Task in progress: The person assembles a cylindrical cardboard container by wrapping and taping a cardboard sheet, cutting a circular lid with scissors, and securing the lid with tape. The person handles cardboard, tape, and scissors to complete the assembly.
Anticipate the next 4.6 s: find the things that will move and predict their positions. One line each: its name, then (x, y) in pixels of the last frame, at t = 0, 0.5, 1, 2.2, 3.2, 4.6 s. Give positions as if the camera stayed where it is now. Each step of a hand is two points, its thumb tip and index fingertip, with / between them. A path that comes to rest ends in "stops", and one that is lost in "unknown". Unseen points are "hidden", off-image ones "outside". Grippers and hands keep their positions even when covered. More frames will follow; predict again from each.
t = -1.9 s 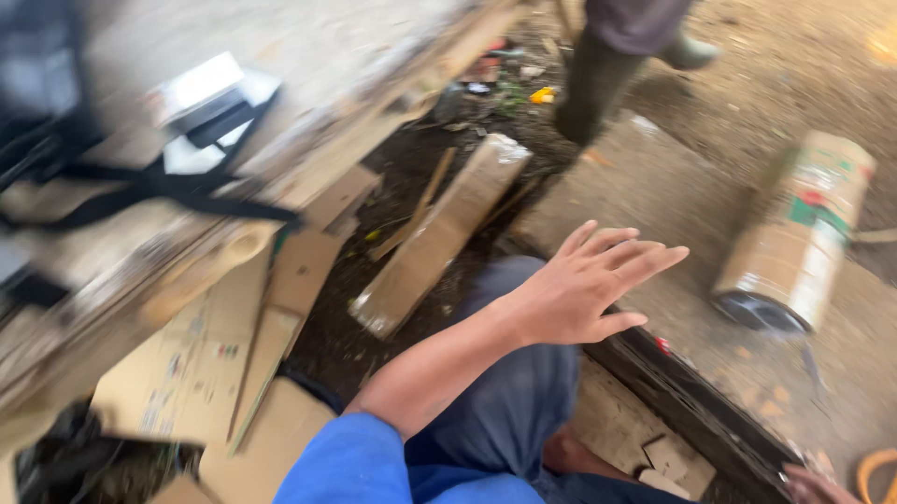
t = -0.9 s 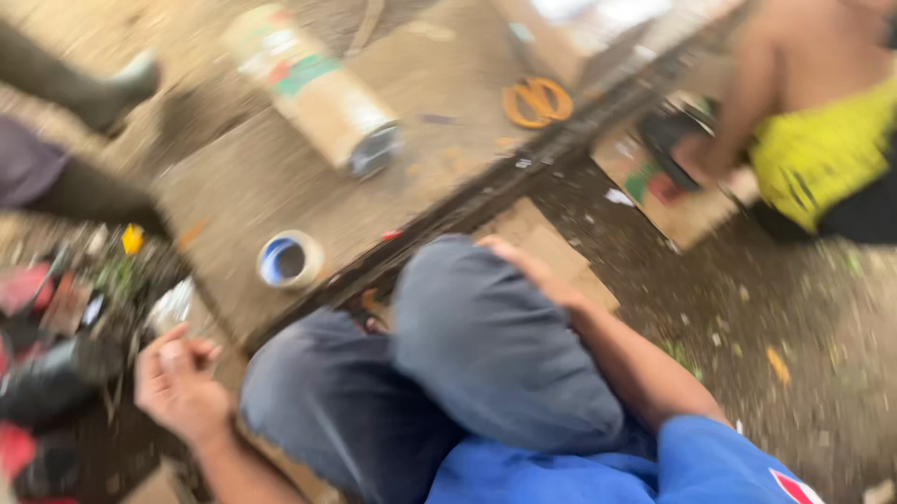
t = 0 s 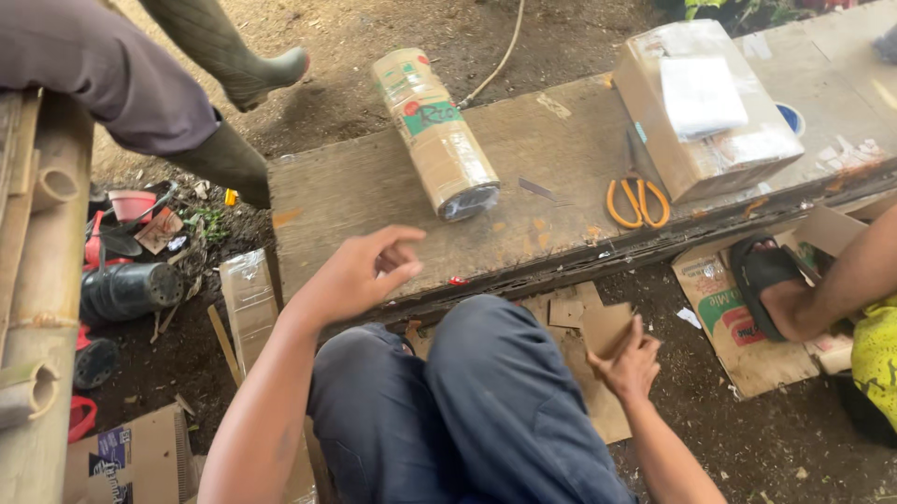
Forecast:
brown cardboard piece: (607, 330) (488, 159) (418, 144) (423, 148) (485, 209) (522, 259)
orange-handled scissors: (635, 183) (635, 183) (635, 183) (629, 181) (564, 167) (547, 185)
left hand: (417, 270)/(421, 237) (479, 167)/(482, 176) (389, 145)/(397, 141) (388, 144)/(397, 141) (449, 179)/(467, 187) (473, 204)/(489, 207)
right hand: (578, 342)/(645, 291) (513, 177)/(517, 115) (526, 187)/(528, 164) (604, 202)/(626, 179) (537, 179)/(539, 181) (527, 214)/(538, 200)

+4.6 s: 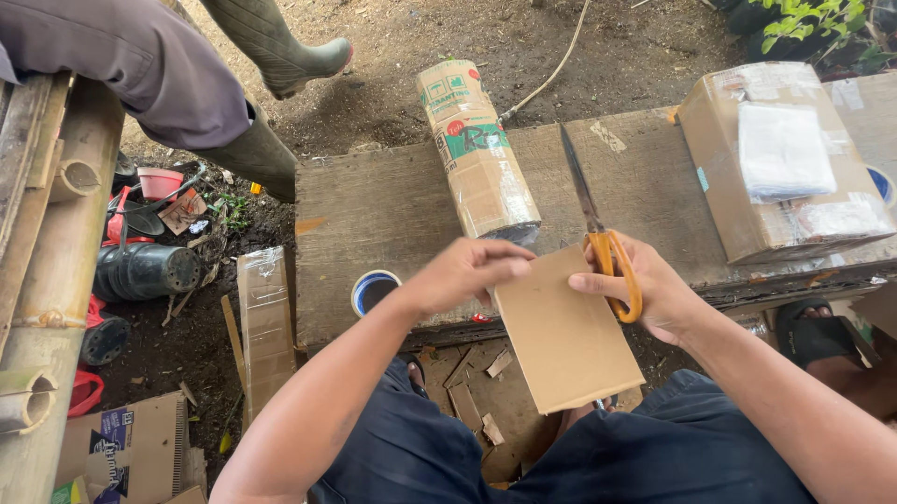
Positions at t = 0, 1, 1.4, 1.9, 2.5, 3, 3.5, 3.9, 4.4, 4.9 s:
brown cardboard piece: (566, 329) (514, 188) (521, 190) (521, 190) (517, 192) (539, 170) (534, 173) (519, 189) (518, 189) (515, 196)
orange-handled scissors: (598, 235) (580, 278) (577, 284) (577, 278) (575, 281) (585, 263) (582, 265) (577, 276) stops
left hand: (518, 263)/(534, 262) (477, 218)/(491, 207) (488, 224)/(505, 211) (488, 225)/(504, 212) (475, 214)/(494, 208) (437, 184)/(467, 199) (456, 195)/(484, 193) (498, 227)/(512, 223) (484, 217)/(504, 219) (487, 222)/(502, 213)
right hand: (577, 280)/(591, 261) (573, 293)/(570, 301) (570, 299)/(571, 305) (568, 287)/(583, 310) (567, 292)/(583, 310) (587, 274)/(593, 299) (584, 277)/(593, 301) (566, 286)/(589, 309) (567, 282)/(590, 309) (573, 294)/(584, 308)

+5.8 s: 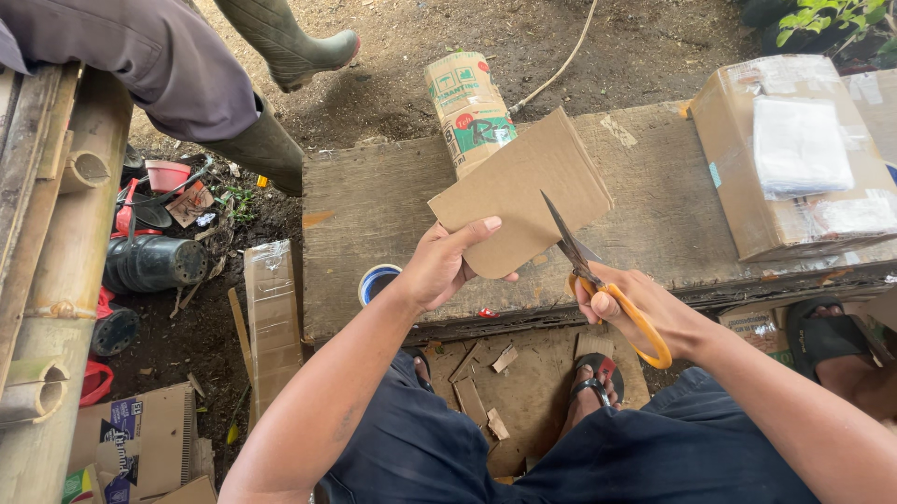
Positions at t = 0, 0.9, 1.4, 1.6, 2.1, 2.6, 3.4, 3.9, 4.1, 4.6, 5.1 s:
brown cardboard piece: (521, 193) (520, 190) (533, 208) (532, 208) (530, 209) (537, 218) (526, 275) (528, 270) (532, 287) (539, 310) (543, 315)
orange-handled scissors: (589, 277) (594, 273) (596, 281) (596, 279) (597, 279) (601, 279) (597, 304) (596, 297) (593, 304) (610, 305) (613, 301)
left hand: (489, 222)/(508, 213) (500, 223)/(510, 205) (515, 246)/(526, 231) (513, 244)/(523, 229) (498, 229)/(507, 216) (507, 238)/(516, 226) (510, 263)/(516, 275) (503, 248)/(520, 268) (507, 256)/(517, 283) (514, 257)/(534, 283) (517, 257)/(540, 281)
right hand: (603, 296)/(599, 308) (587, 294)/(607, 302) (580, 291)/(596, 304) (588, 290)/(592, 291) (577, 288)/(598, 299) (592, 289)/(598, 292) (577, 318)/(597, 315) (581, 310)/(579, 305) (578, 318)/(593, 317) (599, 319)/(591, 308) (599, 315)/(591, 311)

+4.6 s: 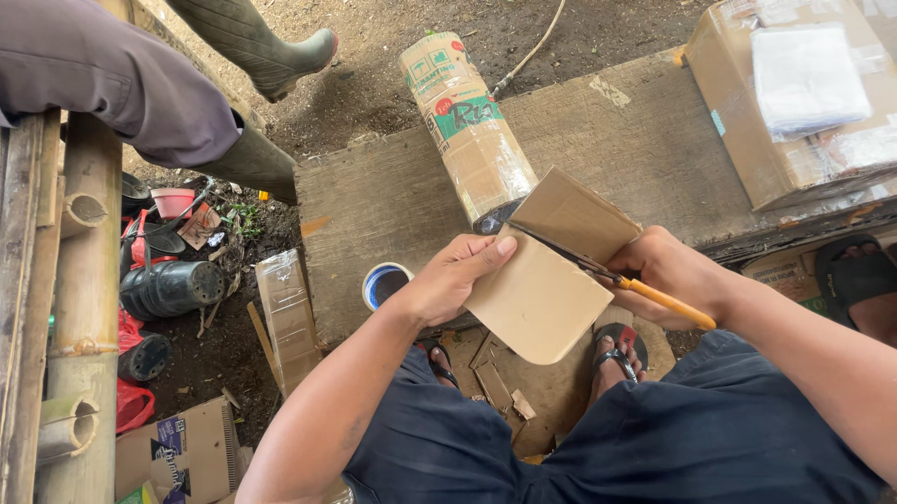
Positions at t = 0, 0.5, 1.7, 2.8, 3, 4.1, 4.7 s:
brown cardboard piece: (540, 291) (544, 296) (546, 300) (543, 251) (538, 290) (513, 259) (510, 257)
orange-handled scissors: (614, 277) (617, 272) (592, 270) (645, 189) (609, 222) (610, 251) (608, 255)
left hand: (507, 242)/(532, 265) (511, 241)/(538, 261) (535, 254)/(547, 284) (488, 209)/(531, 223) (530, 264)/(543, 255) (504, 237)/(516, 228) (500, 230)/(509, 226)
right hand: (603, 293)/(595, 282) (603, 288)/(596, 285) (585, 271)/(602, 300) (597, 243)/(615, 226) (582, 263)/(596, 246) (591, 271)/(632, 262) (586, 269)/(633, 275)

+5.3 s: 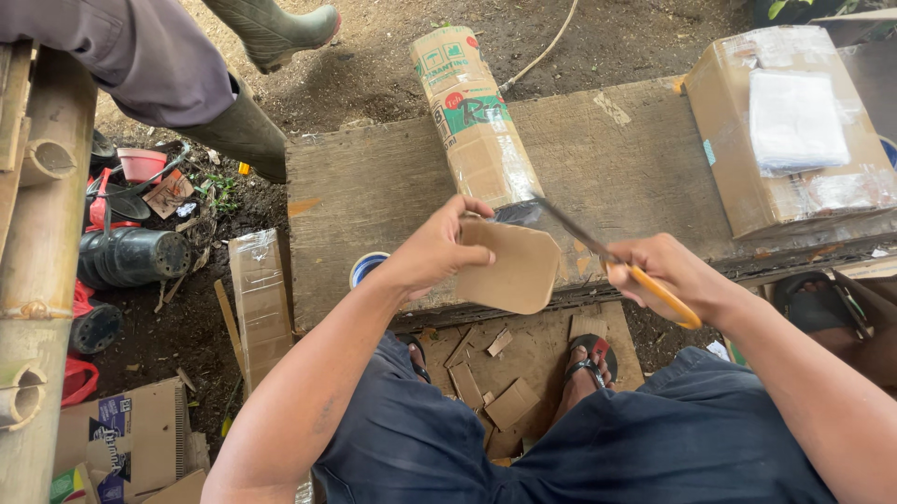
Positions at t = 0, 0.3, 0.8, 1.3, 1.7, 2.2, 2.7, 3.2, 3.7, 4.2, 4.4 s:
brown cardboard piece: (507, 266) (479, 229) (507, 255) (509, 252) (509, 253) (519, 263) (514, 258) (500, 249) (510, 268) (507, 268) (504, 272)
orange-handled scissors: (617, 262) (624, 325) (597, 261) (593, 258) (595, 259) (598, 262) (601, 262) (605, 257) (592, 267) stops
left hand: (493, 252)/(489, 216) (466, 206)/(466, 188) (507, 231)/(510, 212) (508, 228)/(509, 208) (507, 227)/(508, 207) (518, 251)/(532, 243) (514, 248)/(524, 237) (500, 241)/(508, 229) (517, 261)/(522, 254) (515, 262)/(519, 257) (512, 265)/(516, 259)
right hand: (603, 271)/(630, 293) (637, 322)/(627, 345) (580, 274)/(609, 276) (575, 277)/(609, 276) (576, 275)/(615, 285) (579, 276)/(615, 279) (579, 267)/(621, 291) (588, 267)/(618, 266) (571, 290)/(605, 269) (570, 294)/(610, 275) (576, 297)/(623, 286)

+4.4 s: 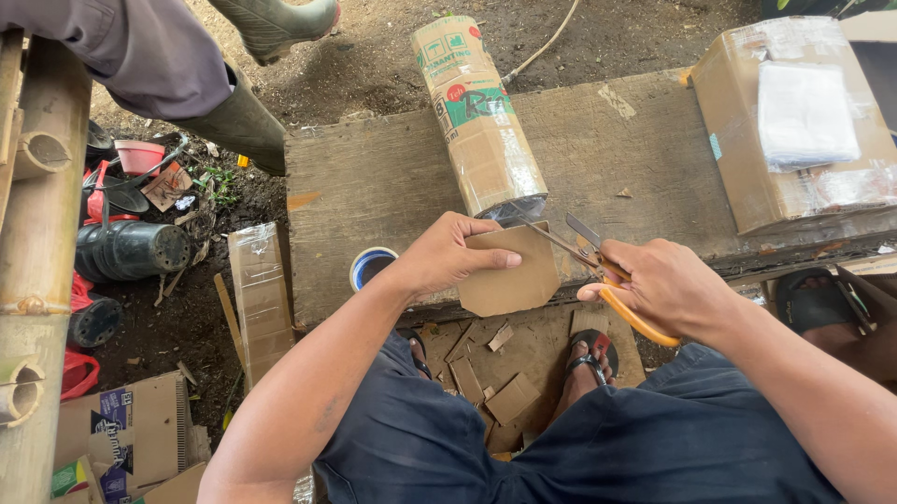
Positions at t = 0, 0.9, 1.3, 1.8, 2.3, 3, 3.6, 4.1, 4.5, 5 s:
brown cardboard piece: (506, 269) (500, 205) (477, 159) (443, 136) (463, 146) (447, 137) (368, 123) (391, 126) (352, 149) (359, 189)
orange-handled scissors: (598, 267) (618, 235) (634, 208) (649, 214) stops
taped cardboard tube with green print: (479, 118) (479, 118) (479, 118) (479, 118) (479, 118) (479, 118) (468, 127) (474, 195) (463, 187) (488, 177)
left hand: (515, 262)/(519, 255) (480, 215)/(466, 160) (450, 175)/(436, 148) (410, 156)/(408, 150) (426, 161)/(423, 156) (412, 160)/(407, 153) (350, 131)/(361, 121) (376, 141)/(392, 131) (320, 119)/(338, 113) (295, 123)/(349, 134)
right hand: (579, 295)/(627, 282) (603, 240)/(630, 258) (607, 218)/(648, 229) (633, 224)/(675, 223) (482, 314)/(477, 273) (577, 255)/(579, 245) (448, 211)/(518, 114) (522, 230)/(553, 150) (503, 268)/(535, 168) (561, 274)/(585, 167)

